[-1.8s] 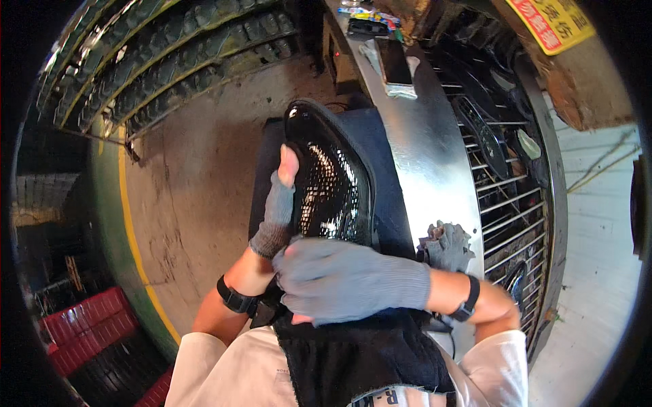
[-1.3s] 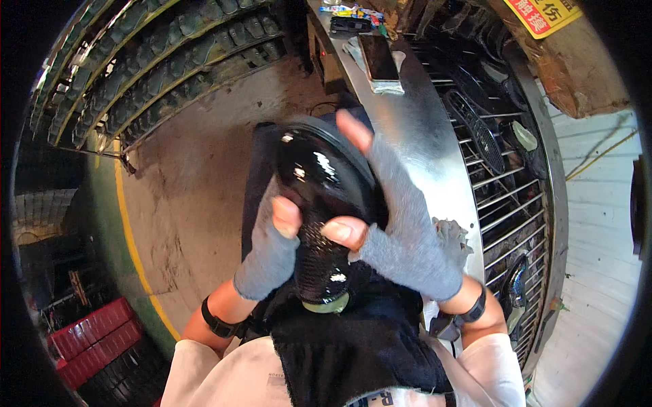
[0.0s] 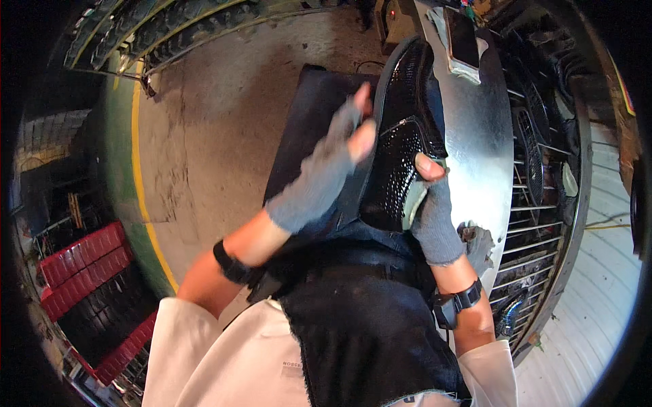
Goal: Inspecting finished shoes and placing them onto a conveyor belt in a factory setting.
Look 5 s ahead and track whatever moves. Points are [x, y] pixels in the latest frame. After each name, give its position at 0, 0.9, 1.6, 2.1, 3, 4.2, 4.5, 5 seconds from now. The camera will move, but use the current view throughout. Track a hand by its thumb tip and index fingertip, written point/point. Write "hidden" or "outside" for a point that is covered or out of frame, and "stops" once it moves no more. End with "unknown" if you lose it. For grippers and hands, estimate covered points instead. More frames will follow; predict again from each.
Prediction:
glossy black shoe on green last: [403, 140] [496, 127] [539, 212] [523, 329] stops
black rubber sole: [530, 148] [530, 148] [530, 148] [530, 148] [376, 159] [368, 222] [368, 186] [354, 164]
glossy black shoe upper on green last: [568, 175] [568, 175] [568, 175] [568, 175] [566, 208] [432, 213] [457, 207] [404, 195]
left hand: [365, 123]/[361, 92] [280, 97]/[470, 105] [428, 148]/[441, 148] [383, 166]/[390, 155] [366, 158]/[376, 150] [427, 112]/[447, 87] [427, 114]/[424, 90] [366, 48]/[430, 62]
right hand: [414, 159]/[392, 144] [462, 168]/[434, 105] [531, 212]/[514, 193] [509, 215]/[521, 207] [570, 206]/[555, 196] [471, 215]/[414, 182] [483, 205]/[441, 192] [441, 182]/[390, 174]

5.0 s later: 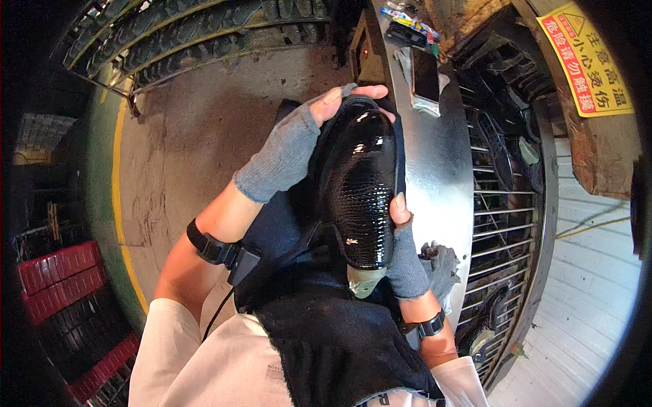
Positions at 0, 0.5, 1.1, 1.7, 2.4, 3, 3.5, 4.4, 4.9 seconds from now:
black rubber sole: [322, 178] [322, 181] [306, 180] [372, 191] [364, 203] [351, 280] [353, 314] [361, 185] [369, 181]
glossy black shoe upper on green last: [362, 195] [362, 194] [352, 220] [392, 233] [410, 225] [392, 287] [383, 316] [349, 187] [341, 195]
left hand: [331, 83]/[383, 92] [338, 88]/[391, 99] [355, 241]/[369, 143] [302, 253]/[360, 163] [372, 204]/[379, 171] [373, 239]/[377, 241] [380, 267]/[379, 272] [309, 128]/[355, 143] [283, 141]/[345, 147]
right hand: [397, 191]/[354, 190] [396, 194]/[356, 192] [379, 227]/[345, 222] [472, 203]/[449, 184] [375, 254]/[398, 191] [358, 328]/[395, 249] [353, 346]/[380, 263] [296, 309]/[306, 268] [357, 212]/[369, 157]

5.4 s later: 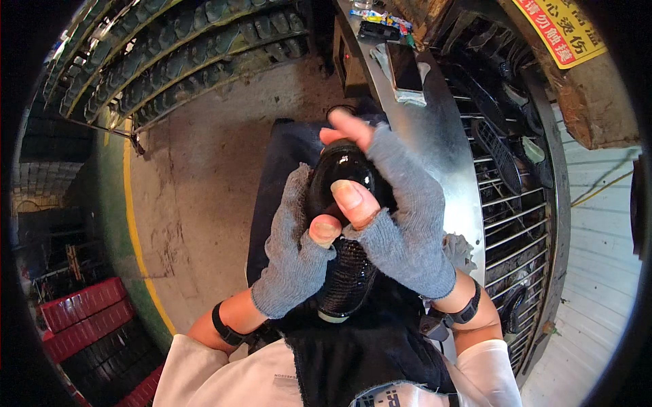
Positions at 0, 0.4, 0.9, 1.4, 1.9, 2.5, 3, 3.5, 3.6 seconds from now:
black rubber sole: [335, 184] [311, 179] [321, 237] [325, 200] [323, 141] [359, 155] [420, 142] hidden hidden
glossy black shoe upper on green last: [342, 232] [357, 195] [351, 222] [352, 179] [352, 143] [316, 169] [443, 168] hidden hidden
left hand: [330, 218]/[313, 168] [276, 117]/[340, 98] [341, 131]/[357, 123] [328, 139]/[316, 105] [317, 162]/[334, 149] [284, 182]/[340, 151] [382, 215]/[414, 168] [365, 198]/[375, 192] [364, 196]/[374, 192]
right hand: [336, 199]/[350, 112] [391, 177]/[340, 178] [397, 221]/[364, 217] [395, 187]/[365, 186] [370, 156]/[351, 151] [391, 183]/[370, 151] [464, 176]/[437, 159] [510, 256]/[518, 249] [502, 232]/[508, 226]

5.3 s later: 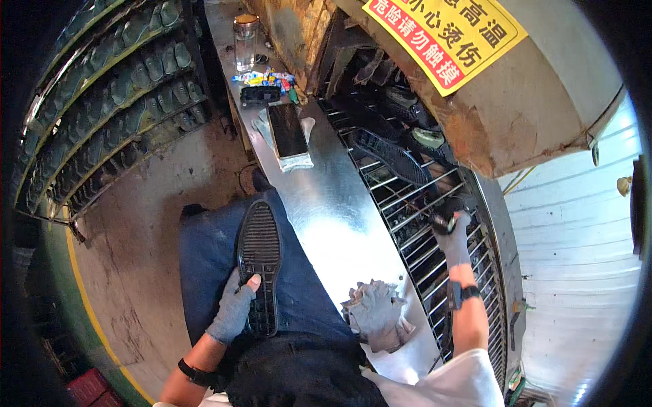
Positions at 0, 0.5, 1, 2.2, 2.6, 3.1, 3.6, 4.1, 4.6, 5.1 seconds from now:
black rubber sole: [259, 267] [260, 253] [254, 282] [213, 315] [196, 298] [215, 293] [256, 280] [256, 342] [258, 316] [255, 272]
glossy black shoe upper on green last: [446, 209] [258, 297] [301, 278] [248, 303] [235, 321] [246, 312] [285, 289] [281, 342] [283, 311] [225, 291]
left hand: [256, 276]/[256, 263] [217, 254]/[234, 219] [255, 230]/[241, 205] [175, 265]/[220, 224] [230, 336]/[201, 256] [173, 366]/[183, 283] [243, 284]/[251, 253] [244, 361]/[254, 316] [224, 280]/[250, 294] [197, 260]/[226, 248]
right hand: [456, 213]/[450, 209] [312, 322]/[297, 289] [321, 272]/[296, 273] [277, 283]/[252, 289] [263, 305]/[245, 311] [339, 265]/[325, 260] [279, 317]/[273, 265] [278, 374]/[269, 304] [282, 334]/[273, 294] outside/[253, 367]

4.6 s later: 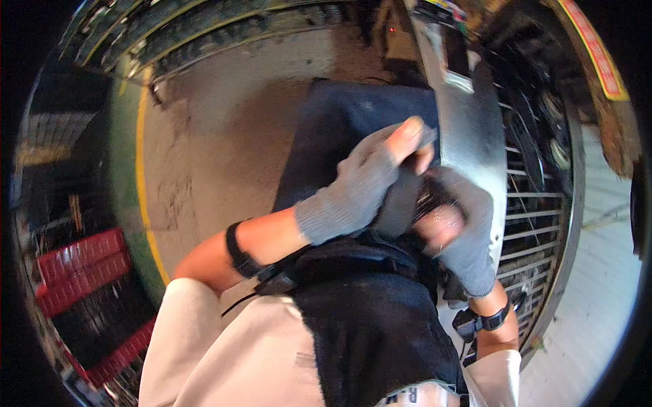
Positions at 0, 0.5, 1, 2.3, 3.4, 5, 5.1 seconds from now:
black rubber sole: [399, 201] [453, 147] [408, 181] [409, 141] [361, 215] [422, 108] [410, 109]
glossy black shoe upper on green last: [433, 209] [441, 151] [383, 197] [405, 220] [412, 203] [417, 109] [407, 110]
left hand: [416, 133]/[420, 168] [394, 96]/[416, 109] [318, 118]/[392, 149] [357, 206]/[357, 145] [428, 82]/[437, 116] [351, 125]/[394, 115] [353, 127]/[394, 116]
right hand: [430, 231]/[427, 186] [335, 338]/[367, 257] [399, 227]/[399, 217] [381, 228]/[460, 120] [447, 188]/[398, 180] [443, 150]/[428, 117] [442, 145]/[421, 115]

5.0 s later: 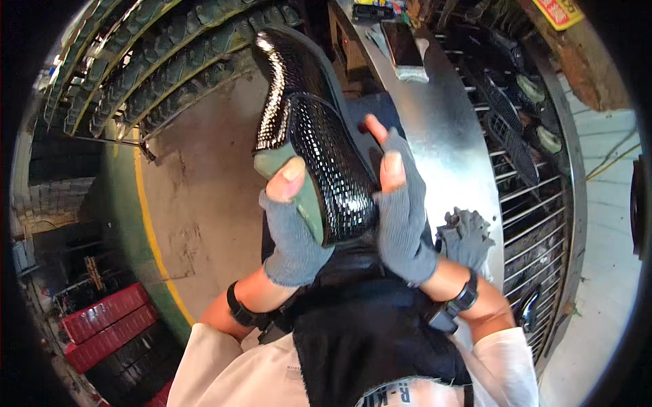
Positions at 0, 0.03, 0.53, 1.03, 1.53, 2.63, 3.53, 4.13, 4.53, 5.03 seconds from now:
black rubber sole: [348, 122] [338, 126] [343, 79] hidden hidden hidden hidden hidden hidden hidden
glossy black shoe upper on green last: [308, 137] [298, 142] [397, 113] [530, 265] [532, 281] stops
black rubber sole: [511, 148] [511, 148] [511, 148] [511, 148] [494, 133] [357, 167] [344, 176] [311, 172] [317, 159] [289, 167]
glossy black shoe upper on green last: [552, 148] [552, 148] [552, 148] [552, 148] [552, 148] [523, 188] [408, 172] [338, 175] [339, 181] [330, 198]
left hand: [280, 163]/[328, 136] [282, 164]/[329, 137] [372, 193]/[362, 113] [357, 189]/[367, 185] [349, 167]/[358, 169] [333, 145]/[323, 122] [352, 104]/[364, 101] [288, 88]/[347, 80] [324, 136]/[352, 89] [333, 210]/[319, 116]
right hand: [378, 153]/[366, 125] [376, 149]/[360, 126] [428, 142]/[403, 107] [531, 266]/[546, 258] [490, 151]/[501, 124] [539, 194]/[531, 191] [436, 164]/[400, 172] [384, 164]/[353, 177] [387, 172]/[351, 186] [367, 203]/[345, 207]

